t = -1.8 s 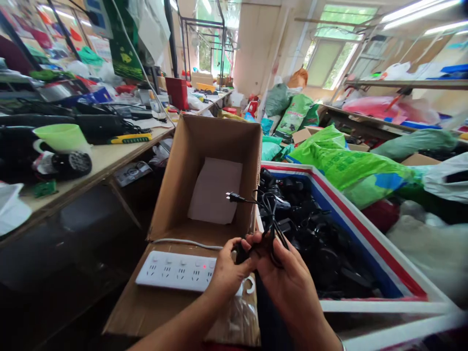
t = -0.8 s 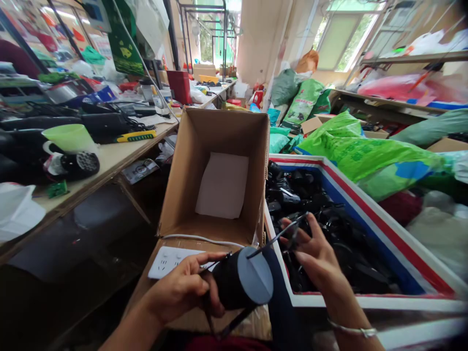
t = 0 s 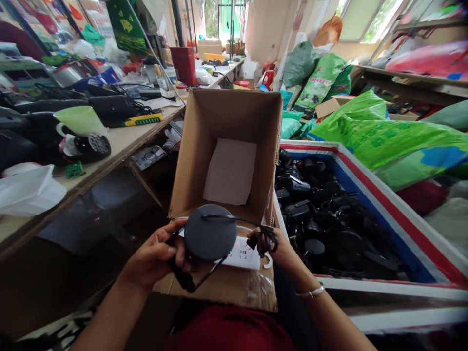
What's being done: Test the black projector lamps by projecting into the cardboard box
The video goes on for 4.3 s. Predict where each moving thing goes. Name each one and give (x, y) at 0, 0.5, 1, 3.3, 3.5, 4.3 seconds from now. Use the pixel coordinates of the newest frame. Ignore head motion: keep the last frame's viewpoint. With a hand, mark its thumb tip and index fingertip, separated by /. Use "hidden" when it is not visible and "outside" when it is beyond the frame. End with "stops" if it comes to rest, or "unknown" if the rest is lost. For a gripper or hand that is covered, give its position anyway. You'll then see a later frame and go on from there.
black projector lamp with cord: (210, 234) (202, 226) (203, 226) (217, 226) (223, 227) (247, 226)
left hand: (179, 252)/(191, 223) (176, 242)/(180, 228) (182, 219)/(186, 204) (193, 223)/(202, 208) (200, 222)/(209, 210) (241, 243)/(240, 222)
right hand: (255, 230)/(252, 237) (245, 250)/(240, 255) (245, 258)/(238, 257) (244, 249)/(241, 246) (257, 234)/(252, 236) (268, 238)/(258, 242)

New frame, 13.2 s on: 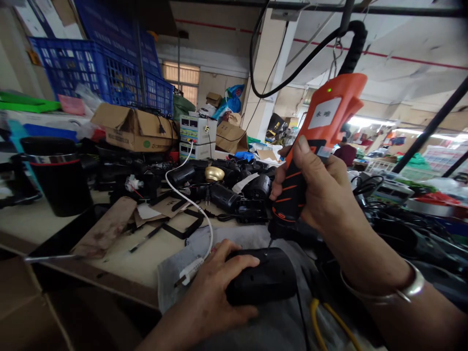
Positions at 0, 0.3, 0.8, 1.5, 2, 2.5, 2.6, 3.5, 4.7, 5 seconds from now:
black projector lamp with cord: (262, 277) (261, 277) (264, 278) (271, 317) (266, 295) (267, 286) (271, 296) (274, 292) (276, 297) (276, 303)
orange and black electric screwdriver: (313, 148) (305, 149) (335, 149) (430, 164) (438, 172) (402, 154) (411, 140) (342, 156) (336, 164) (361, 166)
left hand: (247, 313)/(259, 264) (247, 314)/(260, 266) (246, 307)/(263, 267) (253, 291)/(245, 261) (252, 305)/(260, 265) (263, 322)/(264, 262) (264, 323)/(265, 263) (266, 314)/(267, 262) (265, 320)/(263, 264) (260, 348)/(256, 256)
right hand: (297, 140)/(283, 156) (283, 144)/(277, 159) (286, 155)/(293, 180) (404, 133)/(378, 158) (405, 146)/(380, 176) (385, 128)/(347, 155) (387, 122)/(346, 152) (325, 145)/(308, 167) (302, 148)/(315, 173) (328, 156)/(323, 169)

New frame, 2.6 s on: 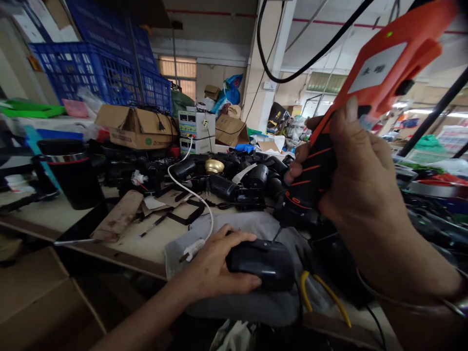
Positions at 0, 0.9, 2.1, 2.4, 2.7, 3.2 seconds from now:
black projector lamp with cord: (261, 265) (264, 263) (267, 267) (265, 270) (290, 294) hidden
orange and black electric screwdriver: (347, 117) (307, 137) (301, 144) (328, 145) (280, 146) (280, 146)
left hand: (255, 285)/(257, 240) (257, 280)/(259, 239) (257, 285)/(256, 241) (251, 304)/(248, 234) (276, 342)/(251, 247) unknown
right hand: (331, 104)/(308, 132) (296, 129)/(284, 149) (275, 132)/(288, 154) (301, 138)/(301, 151) (336, 347)/(316, 227) unknown

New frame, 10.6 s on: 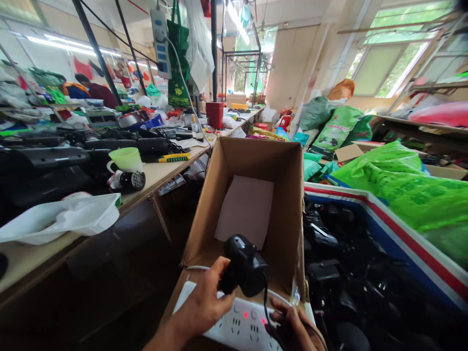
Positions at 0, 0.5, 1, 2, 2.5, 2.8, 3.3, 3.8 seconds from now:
black projector lamp with cord: (245, 265) (274, 298) (279, 320) (275, 308) (240, 276) (271, 299) outside outside
left hand: (232, 293)/(238, 276) outside/(270, 350) (260, 341)/(263, 296) (254, 299)/(254, 278) (242, 283)/(240, 271) (275, 338)/(265, 284) outside outside

